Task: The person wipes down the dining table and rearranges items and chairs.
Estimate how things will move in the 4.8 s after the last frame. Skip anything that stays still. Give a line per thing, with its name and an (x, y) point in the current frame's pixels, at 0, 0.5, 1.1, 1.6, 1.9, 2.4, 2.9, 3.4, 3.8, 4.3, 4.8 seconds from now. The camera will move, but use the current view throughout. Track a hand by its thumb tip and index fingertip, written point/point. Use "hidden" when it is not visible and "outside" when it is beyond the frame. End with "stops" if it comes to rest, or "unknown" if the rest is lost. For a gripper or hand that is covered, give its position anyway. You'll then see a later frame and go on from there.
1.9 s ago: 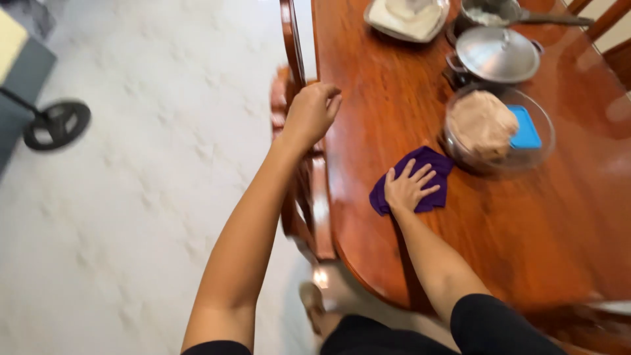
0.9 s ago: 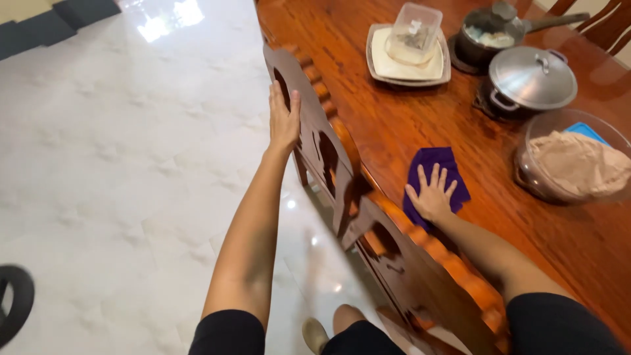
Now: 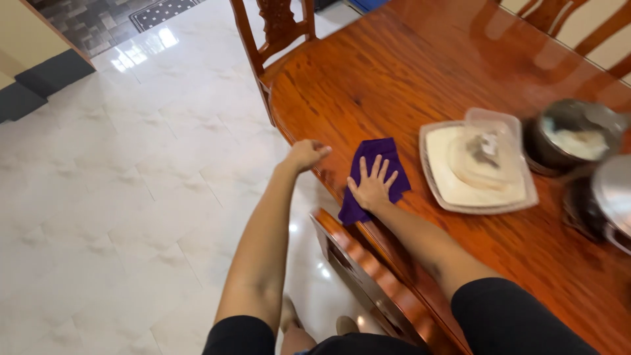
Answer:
purple cloth: (375, 178) (352, 114) (370, 36) (371, 36) (377, 130) (473, 119) (449, 20) (375, 179) (391, 94) (434, 18) (416, 20)
left hand: (330, 149)/(319, 144) (299, 90)/(298, 75) (317, 32)/(319, 25) (377, 15)/(381, 13) (401, 34)/(413, 30) (433, 15)/(442, 7) (433, 6)/outside (429, 21)/(438, 18) (406, 17)/(415, 9) outside outside
right hand: (348, 177)/(364, 154) (337, 108)/(360, 99) (358, 34)/(379, 28) (366, 38)/(385, 30) (381, 112)/(399, 119) (478, 95)/(497, 114) (440, 24)/(459, 19) (387, 154)/(401, 170) (393, 78)/(412, 91) (422, 13)/(445, 15) outside

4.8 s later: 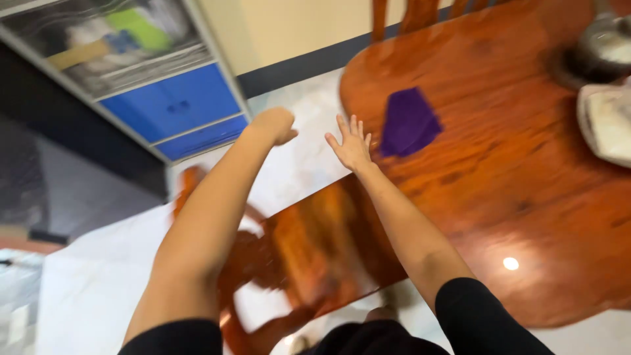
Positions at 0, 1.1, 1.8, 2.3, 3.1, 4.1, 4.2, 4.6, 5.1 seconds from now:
purple cloth: (408, 122) (408, 122) (408, 122) (408, 122) (408, 122) (408, 122) (408, 122) (408, 122) (424, 127)
carved wooden chair: (276, 261) (303, 235) (308, 247) (313, 248) (371, 254) (363, 283) (361, 285) (403, 263) (385, 250)
left hand: (297, 134)/(288, 129) (245, 179)/(243, 183) (212, 212)/(228, 199) (211, 201)/(231, 204) (301, 188)/(314, 191) (311, 222)/(316, 201) (312, 223)/(319, 204) (360, 194)/(369, 189) (426, 125)/(432, 110)
right hand: (326, 137)/(340, 114) (230, 216)/(254, 217) (219, 275)/(269, 257) (240, 304)/(265, 277) (349, 289)/(365, 271) (362, 341)/(378, 299) (362, 345)/(379, 309) (405, 299)/(419, 295) (433, 176)/(443, 174)

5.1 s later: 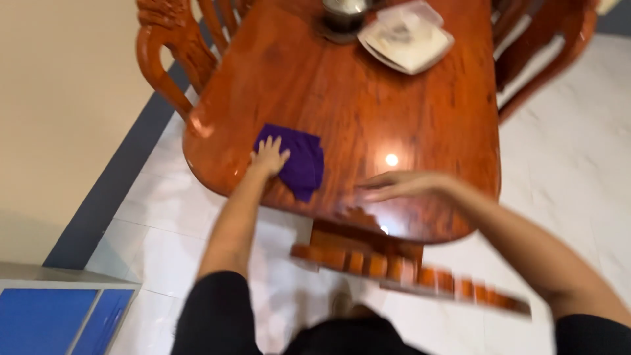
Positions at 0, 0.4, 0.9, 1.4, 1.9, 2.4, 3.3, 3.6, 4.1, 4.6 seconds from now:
purple cloth: (294, 158) (295, 163) (415, 183) (421, 209) (473, 129) (468, 68) (418, 162) (401, 167) stops
stack of square white plates: (405, 41) (405, 41) (405, 41) (405, 41) (405, 41) (405, 41) (405, 41) (405, 41) (404, 56) (400, 45)
left hand: (293, 154)/(282, 138) (261, 178)/(263, 169) (269, 183)/(265, 174) (366, 172)/(351, 159) (403, 111)/(379, 97) (396, 122)/(385, 123) (381, 147)/(373, 153) (370, 115)/(366, 120) (367, 72)/(366, 73) (381, 64)/(374, 62)
right hand: (369, 203)/(358, 185) (274, 183)/(270, 164) (403, 193)/(394, 176) (411, 227)/(398, 209) (461, 140)/(452, 125) (447, 74)/(449, 61) (411, 143)/(410, 141) (409, 118)/(404, 122) (437, 56)/(429, 60) (429, 43)/(424, 45)

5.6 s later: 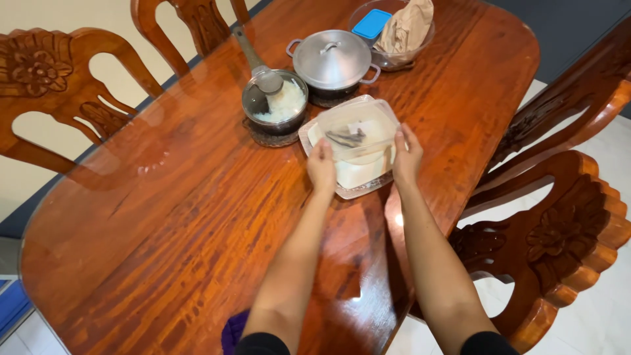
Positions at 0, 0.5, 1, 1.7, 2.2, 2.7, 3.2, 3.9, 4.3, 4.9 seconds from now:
purple cloth: (235, 330) (235, 330) (264, 339) outside outside outside hidden hidden hidden hidden
left hand: (325, 143)/(322, 138) (288, 179)/(277, 170) (258, 297)/(238, 274) outside outside outside unknown
right hand: (402, 132)/(402, 125) (368, 157)/(379, 136) (251, 283)/(253, 256) (321, 353)/(332, 329) outside outside unknown

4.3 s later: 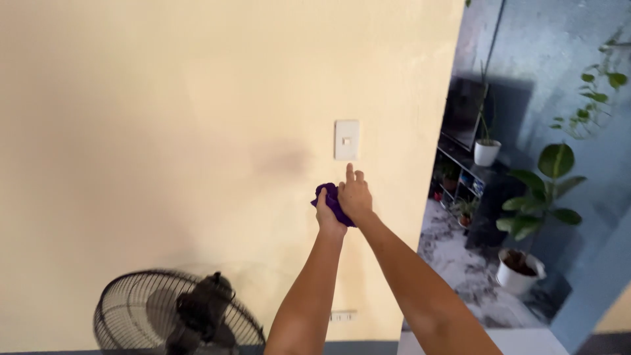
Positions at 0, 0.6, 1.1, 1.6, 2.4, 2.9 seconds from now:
purple cloth: (332, 202) (332, 175) (354, 209) (428, 329) outside hidden
left hand: (322, 191)/(335, 187) (323, 160)/(331, 161) (347, 200)/(359, 197) (424, 322)/(439, 318) outside unknown
right hand: (341, 185)/(351, 165) (341, 168)/(348, 144) (364, 195)/(365, 185) (451, 331)/(444, 328) outside unknown

